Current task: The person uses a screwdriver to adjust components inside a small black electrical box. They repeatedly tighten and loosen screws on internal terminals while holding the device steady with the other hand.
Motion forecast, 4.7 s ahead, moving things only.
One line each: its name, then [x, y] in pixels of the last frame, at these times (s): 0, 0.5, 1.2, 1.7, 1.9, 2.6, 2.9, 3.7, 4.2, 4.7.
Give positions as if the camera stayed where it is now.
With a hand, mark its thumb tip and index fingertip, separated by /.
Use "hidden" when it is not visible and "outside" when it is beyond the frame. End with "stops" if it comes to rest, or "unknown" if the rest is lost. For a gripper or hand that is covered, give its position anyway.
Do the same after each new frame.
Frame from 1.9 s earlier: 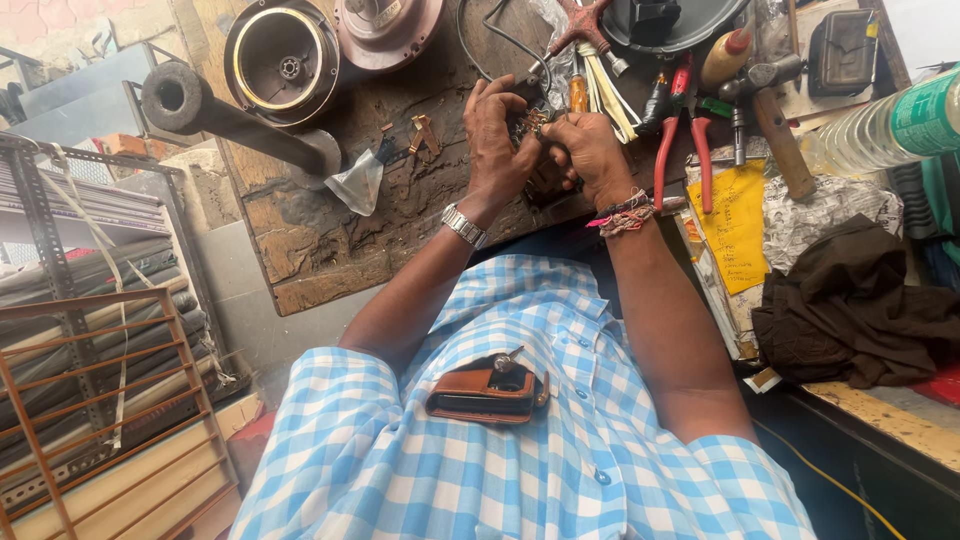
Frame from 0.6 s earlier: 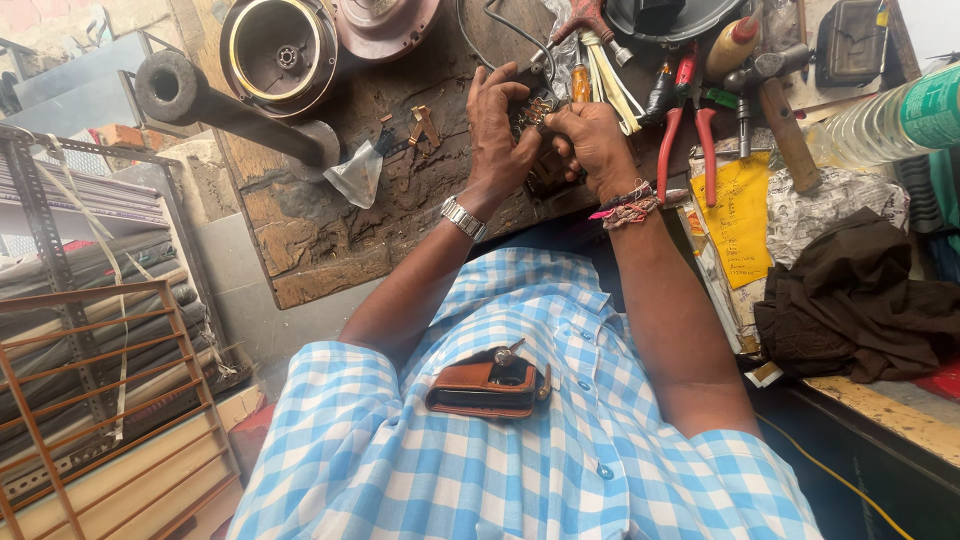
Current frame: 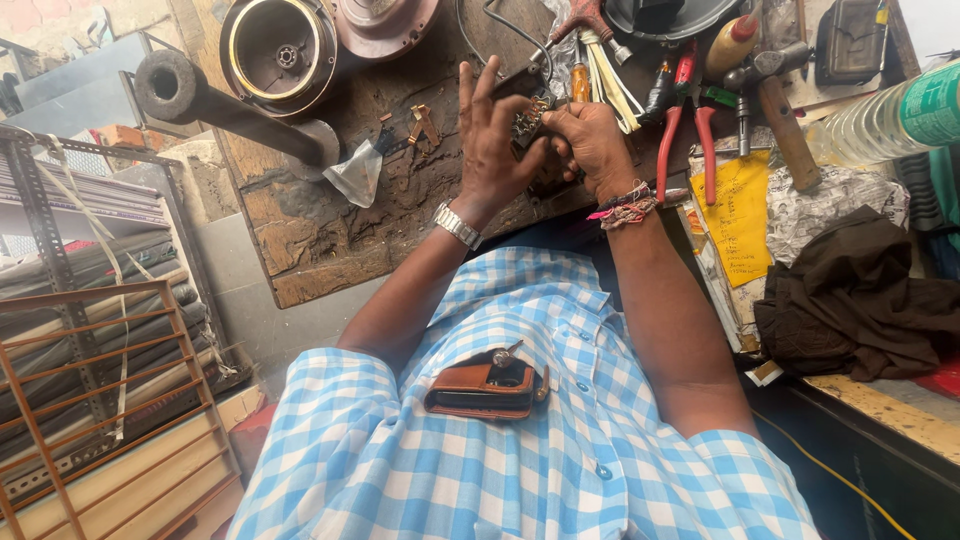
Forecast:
green-handled screwdriver: hidden hidden [559, 125] [574, 115] [573, 113] [569, 114] [571, 106] [576, 103] stops
small black switch block with metal terminals: [530, 120] [522, 109] [517, 99] [531, 102] [533, 101] [530, 104] [535, 104] [533, 100] [534, 98] [535, 109]
left hand: [545, 136]/[527, 105] [523, 119]/[517, 107] [513, 115]/[509, 98] [530, 129]/[522, 119] [532, 128]/[524, 125] [533, 131]/[532, 123] [525, 110]/[521, 101] [541, 106]/[527, 102] [536, 105]/[521, 92] [545, 135]/[526, 94]
right hand: [547, 112]/[551, 130] [553, 124]/[549, 111] [541, 131]/[554, 112] [555, 112]/[567, 99] [543, 106]/[555, 86] [542, 110]/[545, 101] [544, 105]/[550, 103] [552, 104]/[554, 99] stops

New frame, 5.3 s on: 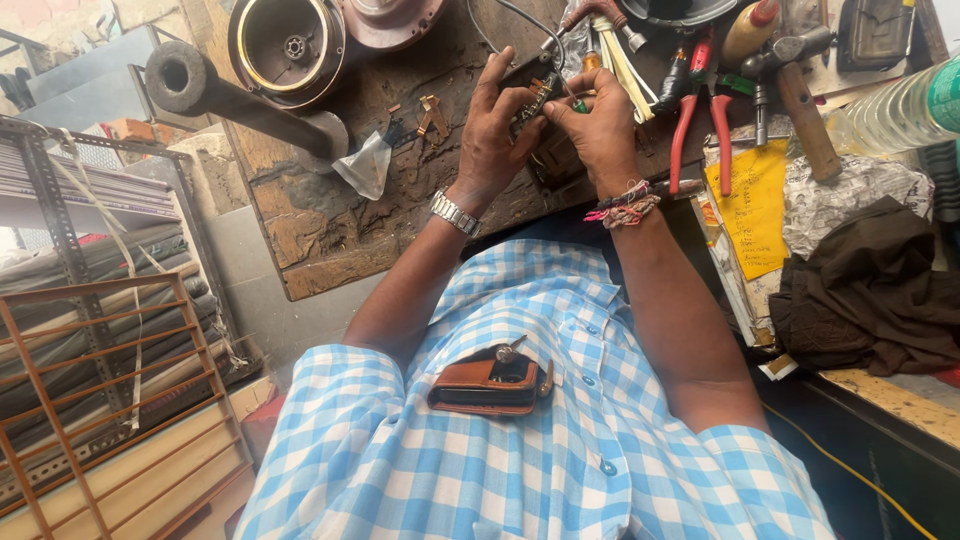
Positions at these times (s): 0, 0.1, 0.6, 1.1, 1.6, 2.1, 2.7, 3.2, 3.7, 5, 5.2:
green-handled screwdriver: [576, 102] [577, 101] [572, 103] [573, 100] [575, 101] [576, 94] [547, 101] [544, 102] [545, 104] [558, 104] [553, 105]
left hand: [542, 119]/[530, 99] [542, 123]/[528, 100] [536, 97]/[520, 81] [531, 102]/[520, 85] [534, 119]/[520, 84] [538, 122]/[522, 86] [540, 123]/[527, 95] stops
right hand: [546, 107]/[566, 86] [546, 105]/[567, 82] [539, 106]/[565, 87] [539, 102]/[563, 80] [543, 104]/[561, 86] [550, 93]/[554, 83] [556, 102]/[550, 95] [562, 88]/[553, 88] [563, 89]/[554, 88] [565, 109]/[575, 107] [570, 103]/[576, 104]

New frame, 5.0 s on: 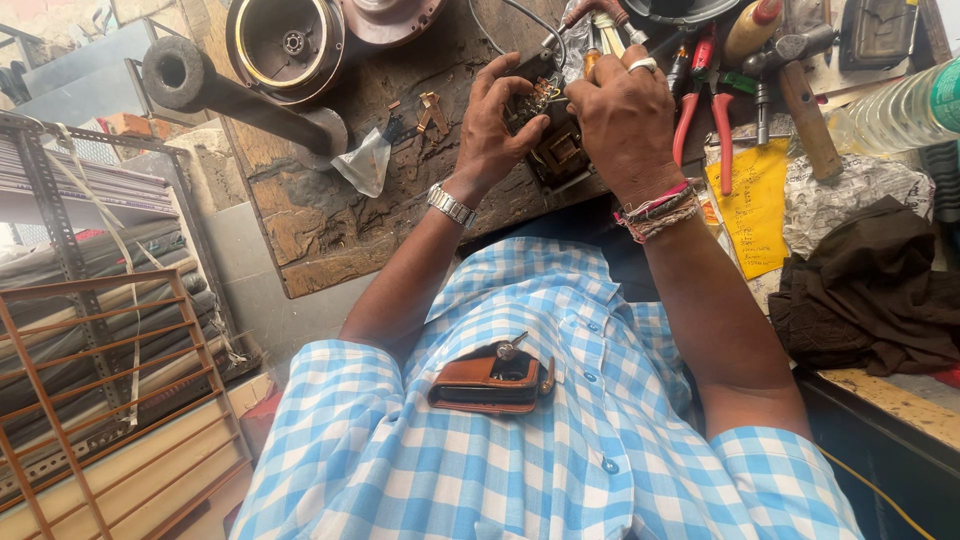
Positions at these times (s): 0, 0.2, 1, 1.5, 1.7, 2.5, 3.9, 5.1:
green-handled screwdriver: [562, 99] [558, 100] [566, 100] [590, 97] [591, 87] [563, 92] [570, 82] [583, 73]
right hand: [570, 104]/[579, 102] [575, 97]/[580, 99] [570, 108]/[575, 92] [578, 104]/[591, 86] [568, 93]/[573, 76] [556, 97]/[560, 87] [555, 101]/[561, 92] [557, 103]/[568, 89]

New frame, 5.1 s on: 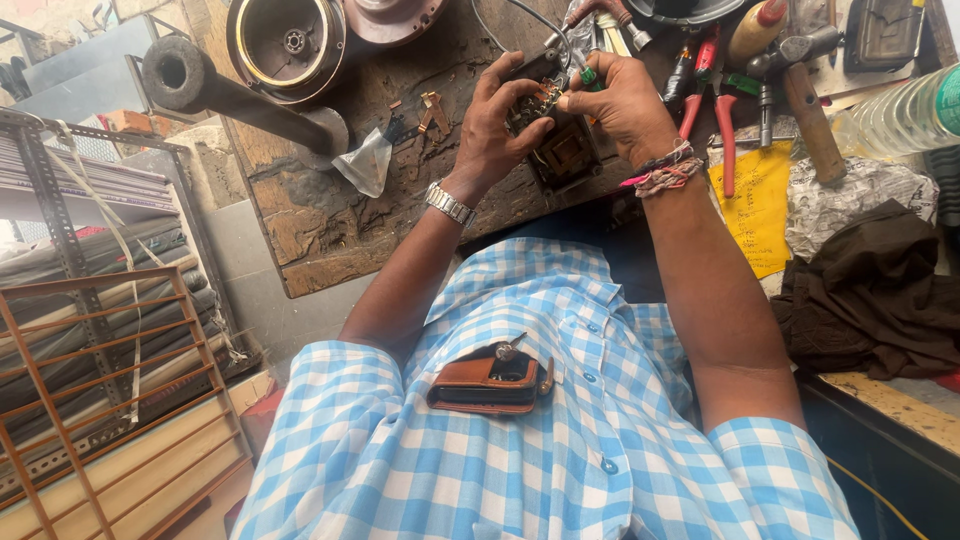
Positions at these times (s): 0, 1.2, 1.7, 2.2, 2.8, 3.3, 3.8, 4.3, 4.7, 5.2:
green-handled screwdriver: [586, 73] [570, 89] [569, 89] [591, 115] [579, 112] [565, 102] [574, 108] [562, 104] [559, 104] [575, 112]
left hand: [551, 126]/[538, 92] [554, 136]/[541, 100] [542, 122]/[546, 97] [527, 107]/[531, 89] stops
right hand: [559, 103]/[571, 89] [558, 100]/[573, 85] [554, 97]/[572, 85] [581, 123]/[592, 100] [566, 115]/[576, 98] [568, 102]/[576, 97] [561, 113]/[583, 97] [563, 103]/[573, 105] [560, 100]/[572, 101] [554, 120]/[574, 100]

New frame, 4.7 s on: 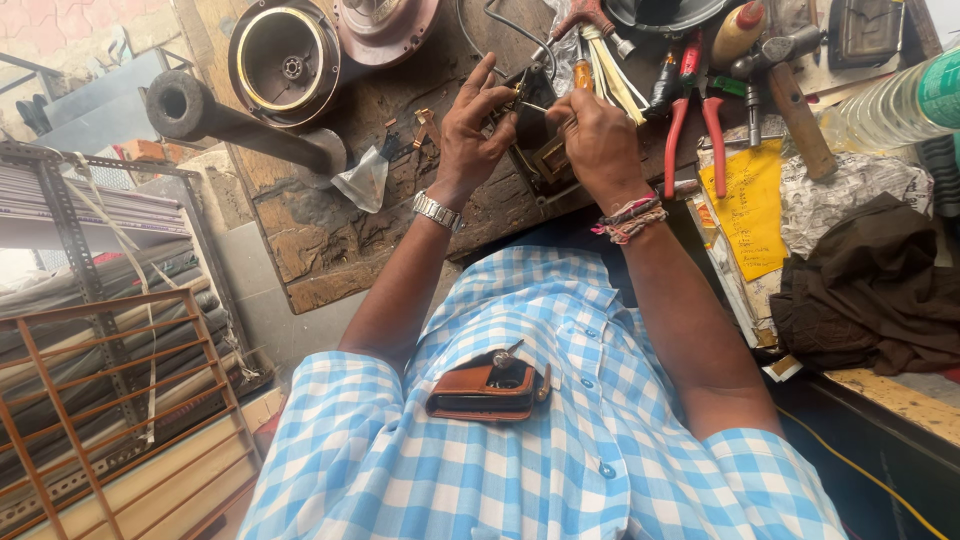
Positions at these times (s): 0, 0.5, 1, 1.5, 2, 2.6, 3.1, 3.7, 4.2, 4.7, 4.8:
green-handled screwdriver: [546, 111] [562, 118] [555, 119] [540, 105] [538, 105] [539, 106] [539, 106] [533, 109] [541, 112] [600, 115] [600, 114]
left hand: [515, 117]/[516, 96] [518, 119]/[517, 98] [515, 116]/[515, 97] [512, 115]/[513, 93] [515, 115]/[515, 94] [512, 116]/[513, 95] [512, 116]/[512, 95] [515, 119]/[516, 100] [514, 119]/[517, 98] [528, 128]/[507, 90] [534, 139]/[514, 98]
right hand: [546, 107]/[559, 107] [541, 126]/[560, 106] [551, 127]/[549, 107] [550, 123]/[546, 102] [551, 119]/[545, 100] [555, 119]/[548, 103] [555, 119]/[548, 102] [549, 132]/[540, 108] [550, 111]/[535, 107] [580, 115]/[578, 105] [571, 107]/[572, 110]

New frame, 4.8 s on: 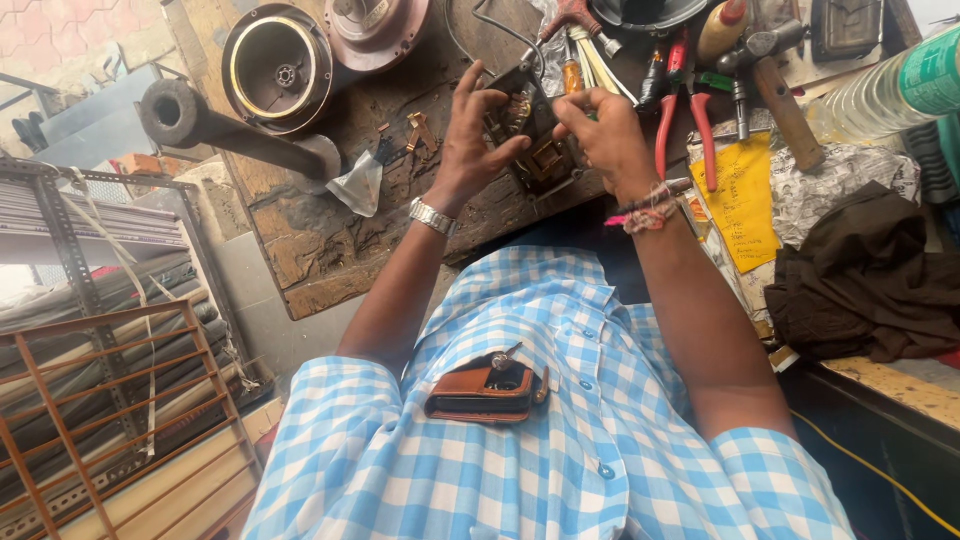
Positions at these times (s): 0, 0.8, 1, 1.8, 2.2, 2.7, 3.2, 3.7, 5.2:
small black switch block with metal terminals: [516, 112] [531, 118] [531, 118] [531, 118] [535, 113] [539, 115] [539, 114] [537, 111] [527, 121]
left hand: [526, 141]/[504, 100] [533, 136]/[528, 116] [530, 134]/[532, 117] [534, 136]/[523, 111] [540, 135]/[533, 99] [545, 136]/[544, 100] [545, 135]/[546, 103] [537, 141]/[526, 100] [508, 120]/[508, 121]
right hand: [561, 108]/[562, 111] [550, 104]/[548, 121] [553, 106]/[550, 121] [555, 107]/[556, 122] [560, 103]/[561, 119] [564, 101]/[563, 116] [564, 100]/[566, 117] [562, 99]/[561, 117] [547, 109]/[547, 124]

